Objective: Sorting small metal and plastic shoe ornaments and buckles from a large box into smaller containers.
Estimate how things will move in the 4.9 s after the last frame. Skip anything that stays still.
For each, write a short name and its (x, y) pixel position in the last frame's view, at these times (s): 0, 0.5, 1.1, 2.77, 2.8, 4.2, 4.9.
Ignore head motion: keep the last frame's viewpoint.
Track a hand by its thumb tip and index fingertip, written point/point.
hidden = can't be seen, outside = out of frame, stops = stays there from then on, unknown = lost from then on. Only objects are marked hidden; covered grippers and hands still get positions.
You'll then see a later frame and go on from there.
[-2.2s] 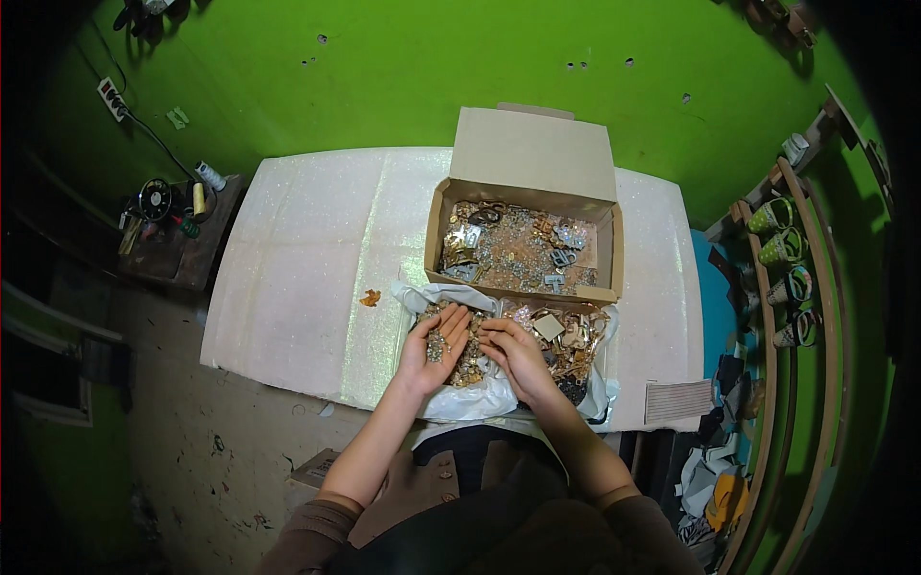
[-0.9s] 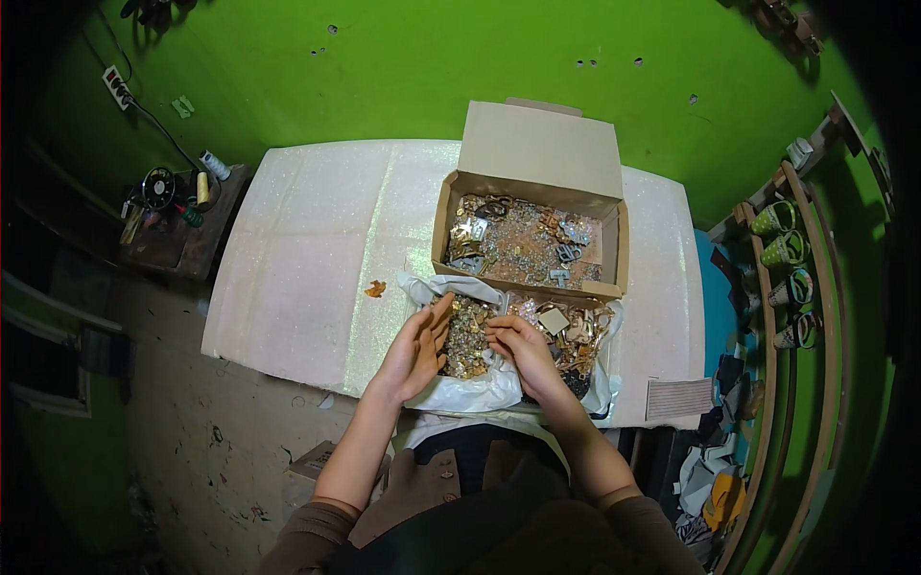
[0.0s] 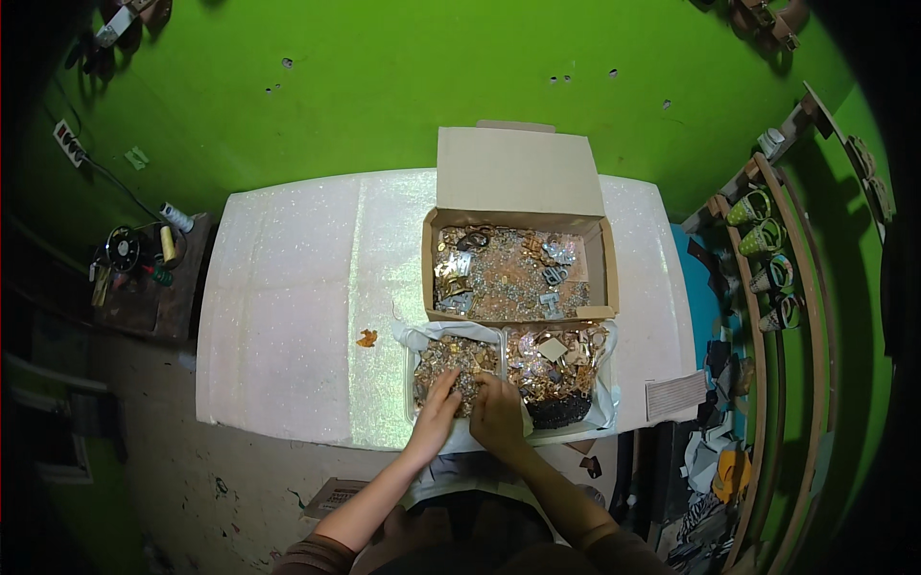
sparkly silver flower ornament: (558, 253) (558, 253) hidden (510, 255) (507, 254) (471, 254) (455, 241)
left hand: (456, 396)/(457, 369) (485, 384)/(480, 346) (539, 290)/(525, 266) (487, 251)/(513, 247) (484, 252)/(510, 246) (441, 251)/(473, 246) (436, 236)/(447, 237)
right hand: (480, 401)/(478, 387) (494, 391)/(513, 363) (558, 263)/(550, 247) (533, 247)/(526, 253) (533, 243)/(526, 246) (551, 266)/(544, 265) (507, 311)/(487, 310)

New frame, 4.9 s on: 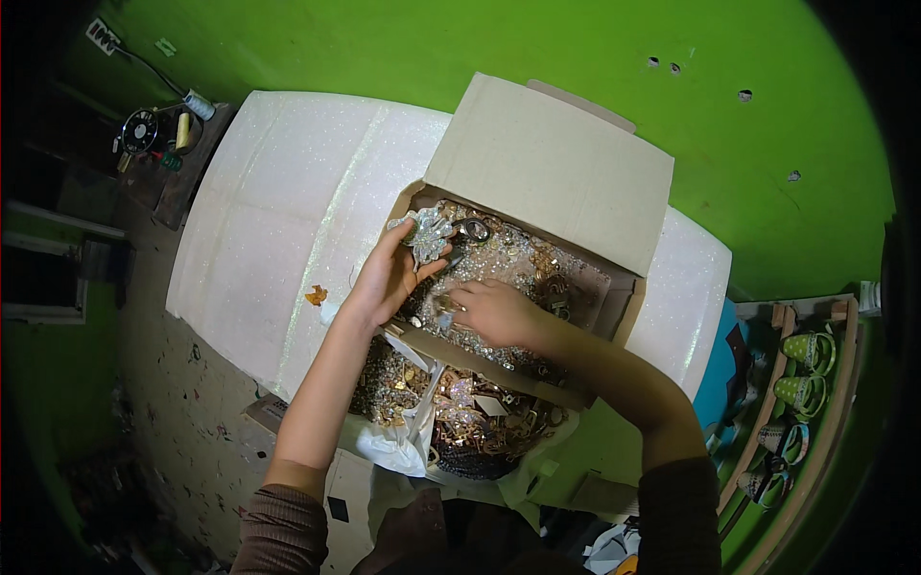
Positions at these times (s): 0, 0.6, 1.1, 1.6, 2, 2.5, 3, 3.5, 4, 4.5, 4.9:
sparkly silver flower ornament: (427, 234) (403, 270) (401, 257) (395, 262) (396, 259) (401, 261) (412, 262) (464, 283) (445, 309) (424, 337) (378, 371)
handful of small gold ornaments: hidden hidden hidden hidden hidden hidden (481, 326) (491, 285) (469, 318) (405, 367) (364, 394)
left hand: (408, 219)/(430, 220) (376, 256)/(410, 251) (372, 245)/(411, 242) (368, 251)/(407, 247) (371, 246)/(409, 245) (375, 247)/(409, 244) (387, 247)/(421, 246) (449, 267)/(483, 265) (459, 278)/(492, 279) (402, 328)/(435, 324) (361, 363)/(393, 360)
right hand: (477, 327)/(456, 315) (459, 292)/(443, 278) (455, 306)/(440, 299) (456, 329)/(429, 322) (433, 314)/(416, 308) (478, 349)/(449, 338) (486, 334)/(472, 327) (475, 286)/(469, 273) (475, 321)/(463, 306) (477, 374)/(470, 353) (388, 432)/(391, 416)

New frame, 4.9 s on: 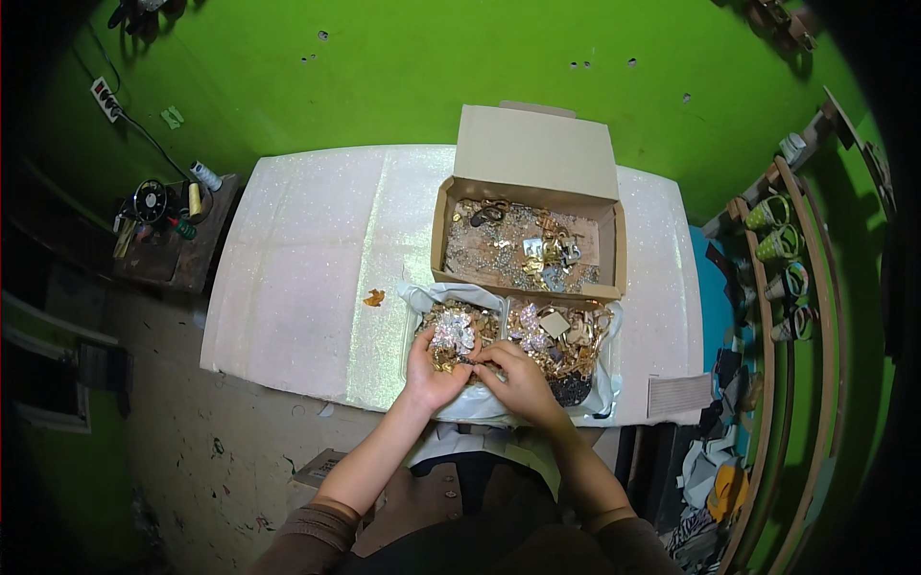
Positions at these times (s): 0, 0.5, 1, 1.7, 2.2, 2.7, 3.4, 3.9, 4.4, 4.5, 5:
sparkly silver flower ornament: (453, 331) (467, 344) (469, 350) (487, 352) (468, 358) (449, 347) (431, 326) (428, 329) (418, 325) (416, 323) (456, 339)
handful of small gold ornaments: (445, 356) (455, 369) (459, 376) (476, 378) (458, 383) (440, 373) (422, 353) (417, 357) (408, 349) (405, 348) (443, 362)
thin metal bar ornament: hidden (505, 354) (548, 372) (551, 373) hidden hidden hidden hidden hidden hidden hidden
left hand: (437, 327)/(464, 317) (447, 339)/(471, 332) (453, 348)/(476, 338) (470, 348)/(495, 340) (448, 354)/(468, 347) (432, 346)/(451, 338) (410, 327)/(435, 317) (413, 327)/(439, 322) (399, 321)/(423, 313) (397, 320)/(422, 311) (436, 332)/(462, 326)
right hand: (482, 370)/(480, 355) (518, 362)/(513, 351) (561, 381)/(561, 373) (560, 385)/(559, 373) (495, 355)/(490, 344) (468, 363)/(470, 351) (455, 361)/(452, 343) (433, 357)/(434, 350) (470, 339)/(474, 333) (479, 342)/(482, 337) (516, 361)/(510, 353)

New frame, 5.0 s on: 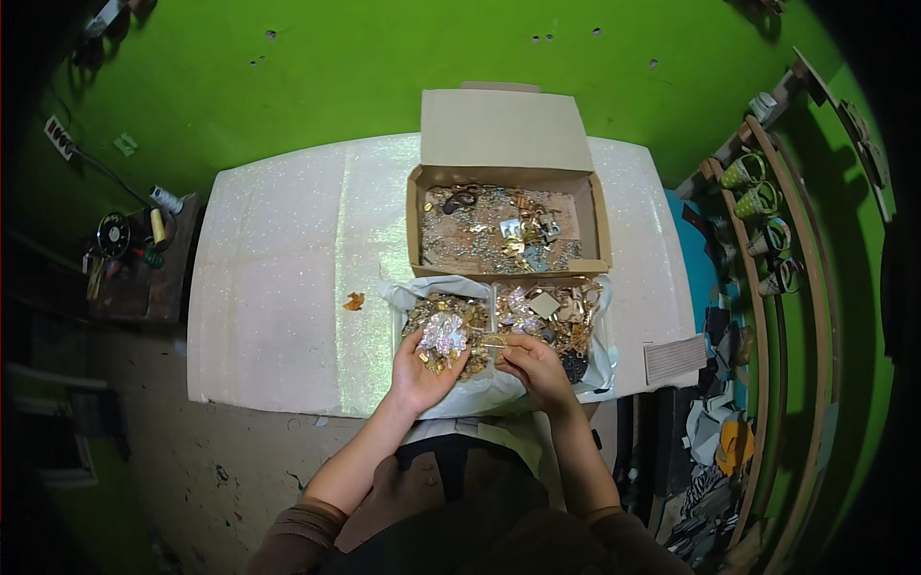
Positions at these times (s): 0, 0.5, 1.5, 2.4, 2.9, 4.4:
sparkly silver flower ornament: (445, 333) (474, 324) (445, 344) (441, 346) (438, 344) (568, 300)
handful of small gold ornaments: (435, 359) (465, 349) (443, 370) (438, 366) (430, 366) (496, 348)
slender gold buckle: (491, 342) (585, 301) hidden hidden hidden hidden
left hand: (423, 329)/(449, 319) (452, 321)/(476, 312) (423, 343)/(447, 326) (420, 344)/(441, 329) (416, 342)/(437, 330) (482, 320)/(502, 304)
right hand: (510, 349)/(502, 340) (587, 306)/(588, 296) (461, 348)/(457, 325) (465, 348)/(459, 330) (450, 347)/(456, 327) (572, 319)/(574, 298)

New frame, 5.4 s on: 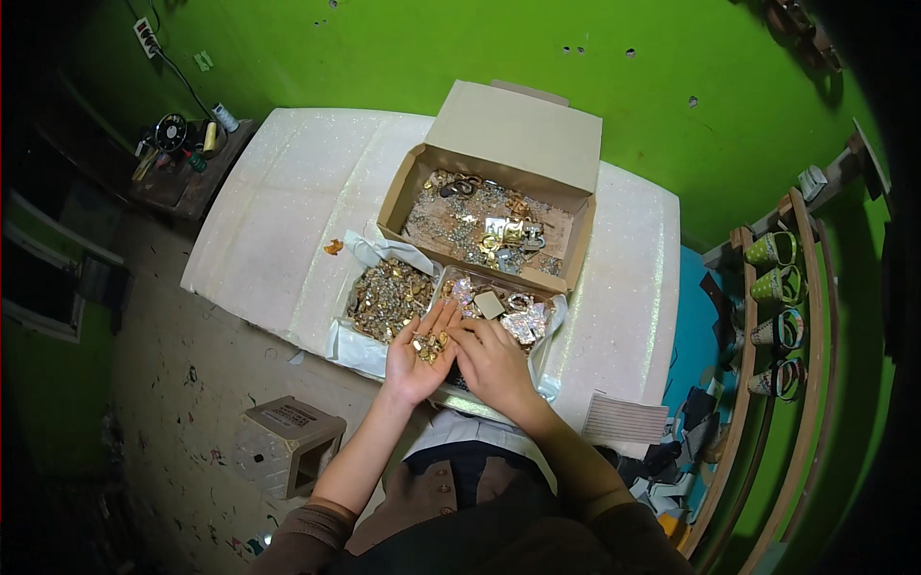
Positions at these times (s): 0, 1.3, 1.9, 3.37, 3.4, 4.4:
handful of small gold ornaments: (429, 346) (359, 310) (380, 301) hidden hidden hidden
left hand: (415, 317)/(440, 301) (359, 282)/(389, 276) (370, 272)/(399, 275) (395, 264)/(418, 251) (399, 258)/(422, 245) (469, 210)/(471, 211)
right hand: (463, 351)/(457, 330) (370, 321)/(376, 314) (403, 324)/(403, 319) (452, 323)/(444, 313) (459, 319)/(451, 309) (506, 246)/(501, 235)

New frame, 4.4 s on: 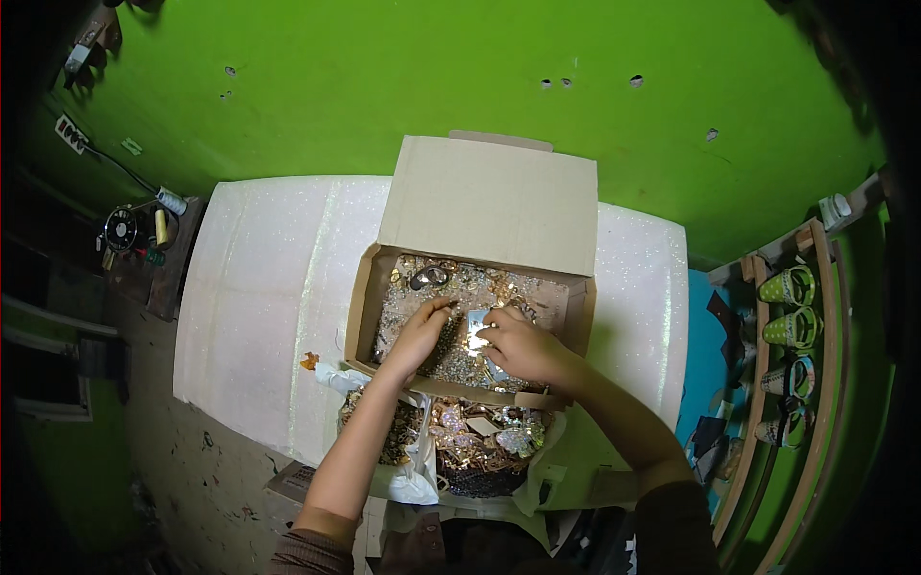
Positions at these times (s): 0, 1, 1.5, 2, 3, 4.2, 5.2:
bunch of gold buckles and rings: hidden hidden hidden hidden (441, 347) (442, 328) (406, 325)
left hand: (444, 310)/(447, 301) (420, 315)/(431, 310) (417, 317)/(426, 312) (436, 334)/(434, 332) (443, 347)/(436, 351) (422, 311)/(444, 314) (395, 306)/(409, 297)
right hand: (492, 350)/(485, 335) (484, 312)/(481, 301) (460, 344)/(466, 344) (502, 346)/(505, 346) (493, 374)/(498, 369) (456, 329)/(460, 336) (453, 375)/(436, 370)

